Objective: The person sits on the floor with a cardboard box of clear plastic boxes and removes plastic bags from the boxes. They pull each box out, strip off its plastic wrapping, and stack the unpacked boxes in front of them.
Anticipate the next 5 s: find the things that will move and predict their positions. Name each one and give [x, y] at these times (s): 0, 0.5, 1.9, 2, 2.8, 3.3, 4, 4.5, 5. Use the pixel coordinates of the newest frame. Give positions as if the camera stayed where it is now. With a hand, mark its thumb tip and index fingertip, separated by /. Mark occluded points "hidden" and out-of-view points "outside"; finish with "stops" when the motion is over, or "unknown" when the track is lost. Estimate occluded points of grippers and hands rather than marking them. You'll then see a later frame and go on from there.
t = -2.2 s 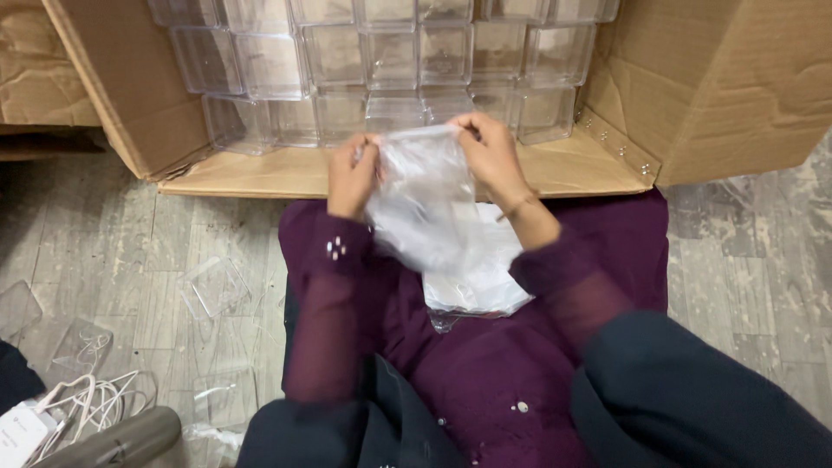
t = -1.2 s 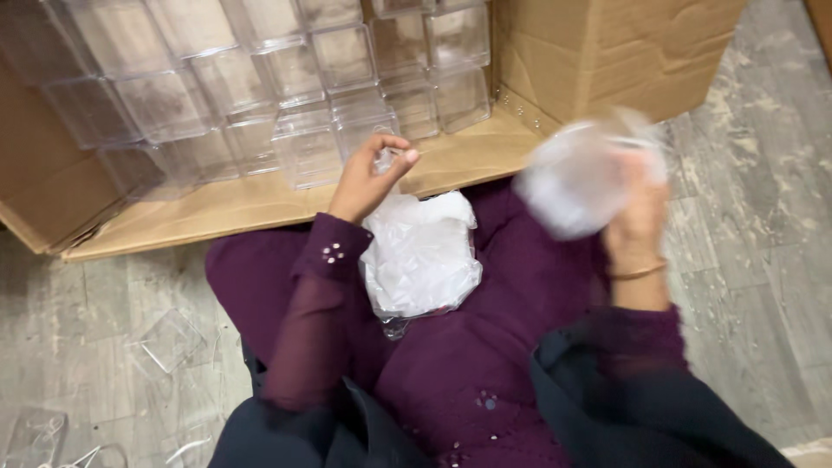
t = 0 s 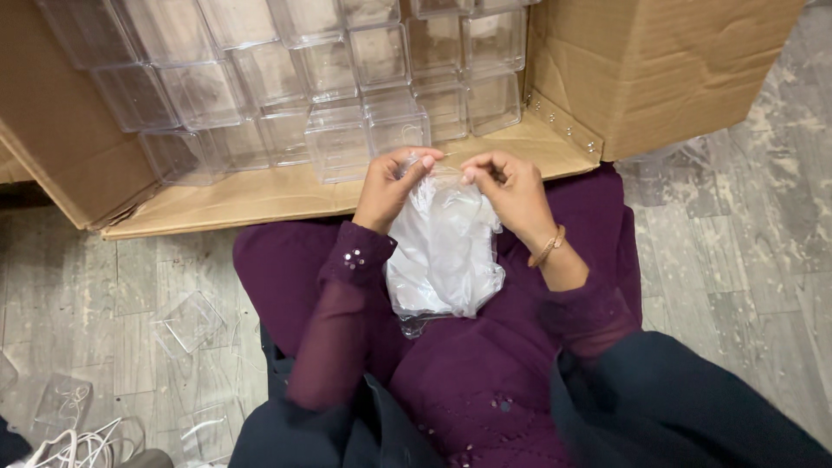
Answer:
thin translucent plastic bag: [445, 221] [448, 243] [476, 215] [485, 209] [675, 158] [678, 165] stops
thin translucent plastic bag: hidden hidden hidden hidden [438, 206] [438, 200] [431, 223] [381, 176] [428, 221]
left hand: [431, 160]/[440, 158] [413, 168]/[427, 184] [416, 157]/[408, 154] [430, 134]/[423, 132] [447, 144]/[455, 135] [403, 141]/[425, 128] [385, 175]/[401, 181] [318, 139]/[314, 143] [371, 185]/[377, 182]
right hand: [471, 167]/[465, 164] [467, 175]/[456, 193] [494, 158]/[482, 165] [504, 155]/[477, 166] [685, 155]/[685, 154] [460, 169]/[458, 161] [450, 163]/[447, 177] [388, 121]/[371, 109] [456, 168]/[452, 165]

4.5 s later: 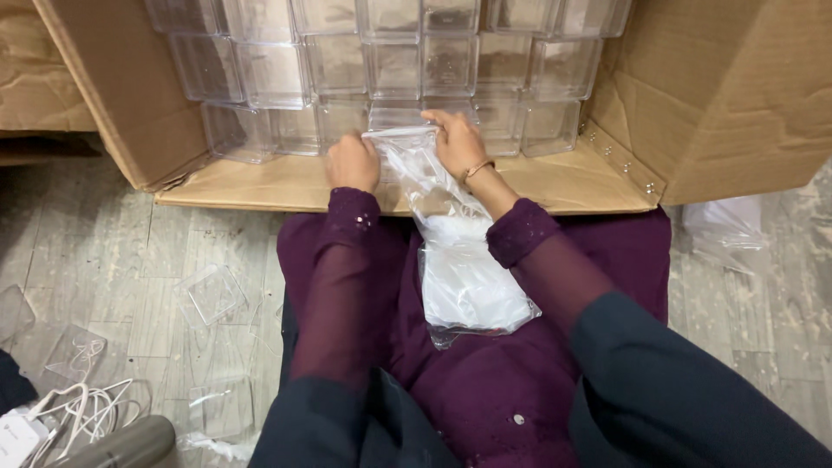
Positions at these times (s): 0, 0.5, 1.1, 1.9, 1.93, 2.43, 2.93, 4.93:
thin translucent plastic bag: [422, 179] [466, 232] [450, 248] [695, 266] [696, 262] hidden hidden hidden
left hand: [367, 133]/[361, 137] [415, 188]/[421, 186] [460, 147]/[453, 144] [381, 179]/[379, 178] [381, 180]/[379, 178] [377, 190]/[377, 188] [402, 179]/[400, 177] [405, 173]/[402, 175]
right hand: [440, 127]/[425, 113] [502, 184]/[499, 181] [497, 201]/[464, 197] [727, 288]/[705, 293] [724, 283]/[701, 289] [708, 178]/[685, 177] [689, 246]/[692, 240] outside

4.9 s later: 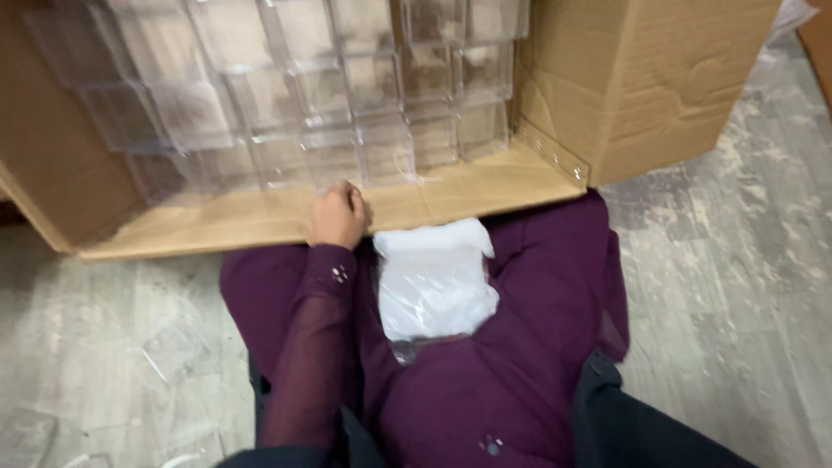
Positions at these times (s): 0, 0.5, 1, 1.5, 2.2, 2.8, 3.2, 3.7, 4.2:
clear plastic box: [333, 156] [333, 156] [333, 156] [333, 156] [333, 156] [340, 172] stops
left hand: [355, 192]/[353, 195] [356, 194]/[354, 188] [228, 183]/[175, 154] [228, 190]/[136, 168] [346, 188]/[277, 152] [340, 196]/[300, 151] [333, 188]/[313, 168] [285, 160]/[236, 138] [357, 187]/[326, 154]
right hand: [831, 141]/outside [739, 121]/[753, 109] [534, 52]/[540, 40] [420, 183]/[428, 135] [414, 183]/[423, 135] [417, 180]/[422, 136] [417, 178]/[424, 132] [421, 174]/[425, 140] [390, 196]/[410, 125]

